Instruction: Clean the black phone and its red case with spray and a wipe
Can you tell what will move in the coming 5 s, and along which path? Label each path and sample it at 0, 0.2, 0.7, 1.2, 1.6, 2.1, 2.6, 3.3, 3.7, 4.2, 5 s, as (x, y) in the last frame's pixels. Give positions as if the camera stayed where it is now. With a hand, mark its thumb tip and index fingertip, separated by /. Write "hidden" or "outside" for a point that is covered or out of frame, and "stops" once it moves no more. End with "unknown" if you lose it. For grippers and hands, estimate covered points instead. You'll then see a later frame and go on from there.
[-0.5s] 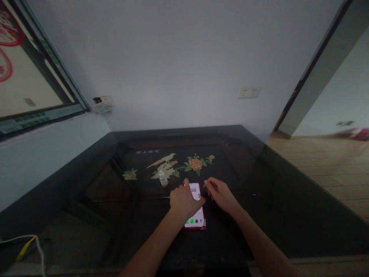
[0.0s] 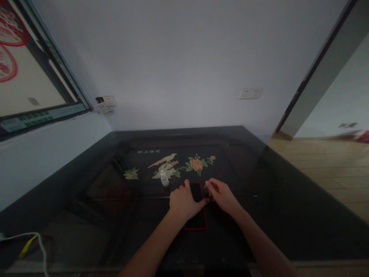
black phone: (196, 206) (196, 206) (196, 204) (200, 199) (199, 199) (200, 198) (200, 198) (200, 198) (198, 201) (191, 203) (200, 196)
red phone case: (197, 212) (197, 212) (197, 207) (200, 200) (198, 199) (199, 198) (199, 199) (198, 199) (193, 204) (185, 205) (192, 202)
left hand: (208, 199)/(187, 182) (206, 200)/(189, 185) (205, 197)/(191, 181) (191, 179)/(193, 187) (190, 180)/(192, 188) (186, 178)/(188, 171) (184, 177)/(190, 175) (182, 174)/(190, 174) (184, 179)/(195, 174) (186, 182)/(192, 176) (201, 200)/(193, 179)
right hand: (206, 182)/(206, 190) (206, 183)/(206, 190) (200, 186)/(200, 191) (201, 185)/(198, 189) (200, 189)/(196, 191) (199, 189)/(195, 190) (199, 188)/(194, 187) (200, 187)/(194, 185) (199, 192)/(192, 192) (198, 189)/(191, 186) (201, 197)/(195, 188)

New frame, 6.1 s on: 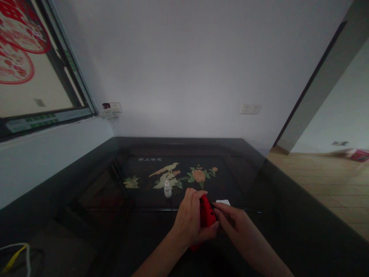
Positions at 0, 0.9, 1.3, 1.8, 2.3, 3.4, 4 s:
black phone: (212, 211) (218, 210) (213, 214) (208, 218) (205, 223) (206, 206) (210, 212)
red phone case: (206, 215) (193, 218) (186, 220) (188, 227) (182, 200) stops
left hand: (216, 222)/(208, 194) (186, 187)/(194, 183) (193, 191)/(194, 191) (197, 202)/(193, 193) (196, 191)/(199, 190) (215, 221)/(205, 196) (212, 247)/(206, 191)
right hand: (212, 212)/(205, 215) (235, 194)/(228, 192) (220, 186)/(214, 190) (214, 189)/(210, 193) (209, 193)/(206, 198) (213, 184)/(206, 186) (214, 186)/(209, 188)

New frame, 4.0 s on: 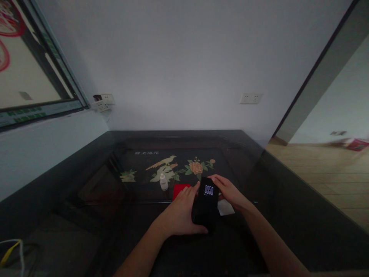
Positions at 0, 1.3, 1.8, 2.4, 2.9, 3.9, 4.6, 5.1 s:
small clear spray bottle: (164, 183) (164, 183) (164, 183) (164, 183) (172, 180) (189, 193) stops
white spray cap with tube: (163, 176) (163, 176) (163, 176) (163, 176) (169, 172) (200, 186) stops
left hand: (208, 237)/(202, 183) (207, 235)/(203, 184) (208, 234)/(205, 186) (171, 188)/(161, 180) (176, 182)/(175, 176) (196, 194)/(191, 196) stops
right hand: (211, 178)/(206, 180) (201, 183)/(200, 186) (204, 183)/(201, 183) (206, 179)/(204, 181) (203, 181)/(202, 182) (199, 188)/(197, 186) stops

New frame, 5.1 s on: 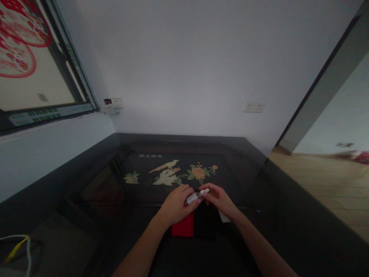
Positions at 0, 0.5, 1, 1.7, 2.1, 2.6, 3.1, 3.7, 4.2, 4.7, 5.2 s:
small clear spray bottle: (193, 198) (192, 196) (183, 187) (171, 184) stops
white spray cap with tube: (205, 192) (204, 190) (217, 177) (217, 178) (216, 179) (217, 179) (227, 179) (222, 185) (221, 186) (221, 184) (223, 181)
left hand: (200, 201)/(195, 202) (199, 197)/(195, 201) (188, 185)/(186, 191) (174, 185)/(169, 189) (173, 187)/(168, 190) (179, 181)/(164, 172) (222, 222)/(215, 219) (235, 253)/(227, 226) (232, 248)/(227, 227) (196, 192)/(202, 191) (177, 188)/(166, 179)
right hand: (203, 194)/(200, 190) (203, 195)/(199, 188) (218, 178)/(215, 175) (219, 178)/(216, 178) (218, 178)/(216, 178) (219, 178)/(217, 177) (230, 174)/(226, 177) (222, 180)/(219, 187) (220, 180)/(217, 186) (222, 178)/(217, 182) (224, 176)/(219, 178)

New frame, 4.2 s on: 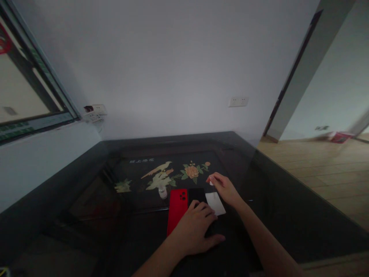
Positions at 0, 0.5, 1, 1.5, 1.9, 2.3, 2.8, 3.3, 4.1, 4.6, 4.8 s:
small clear spray bottle: (163, 192) (163, 192) (163, 192) (159, 185) (180, 188) (179, 187) (184, 191) (185, 193) (189, 197) stops
white spray cap with tube: (212, 182) (212, 180) (213, 177) (208, 176) (204, 179) (204, 181) (199, 187) (198, 191) stops
left hand: (226, 241)/(220, 222) (186, 192)/(193, 190) (169, 190)/(158, 182) (166, 183)/(161, 184) (181, 192)/(182, 186) (180, 191)/(180, 186) (186, 196)/(186, 189) (188, 199)/(188, 191) (195, 203)/(192, 196) stops
right hand: (210, 177)/(208, 183) (212, 174)/(208, 179) (214, 172)/(209, 174) (212, 173)/(209, 174) (204, 179)/(205, 179) (203, 183)/(203, 181) (198, 192)/(197, 185) (196, 194)/(196, 190) (207, 180)/(200, 181) (199, 192)/(198, 189) (200, 188)/(196, 192)

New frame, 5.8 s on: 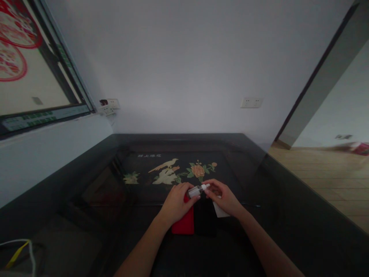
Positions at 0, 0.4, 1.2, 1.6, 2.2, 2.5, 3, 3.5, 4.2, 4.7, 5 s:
red phone case: (184, 220) (184, 220) (184, 220) (184, 220) (184, 220) (184, 220) (184, 210) (185, 200) (188, 204) (186, 203) (187, 208)
small clear spray bottle: (194, 192) (195, 194) (179, 180) (162, 179) (159, 179) stops
white spray cap with tube: (205, 186) (207, 190) (183, 172) (162, 174) (158, 174) stops
white wipe: (221, 210) (221, 210) (221, 210) (221, 210) (221, 210) (221, 210) (220, 205) (218, 193) (185, 195) (194, 188) (196, 181)
left hand: (198, 197)/(196, 192) (200, 201)/(198, 194) (182, 182)/(180, 177) (164, 180)/(160, 178) (163, 181)/(157, 179) (175, 177)/(172, 181) (178, 192)/(175, 192) (179, 180)/(179, 180) (184, 182)/(183, 182) (184, 182)/(183, 182) (188, 184)/(187, 184)
right hand: (205, 191)/(203, 185) (206, 191)/(205, 191) (210, 184)/(205, 182) (215, 183)/(213, 183) (216, 191)/(215, 187) (215, 195)/(215, 189) (220, 198)/(217, 189) (221, 186)/(219, 186) (197, 205)/(192, 203) (204, 186)/(205, 185) (208, 184)/(212, 186)

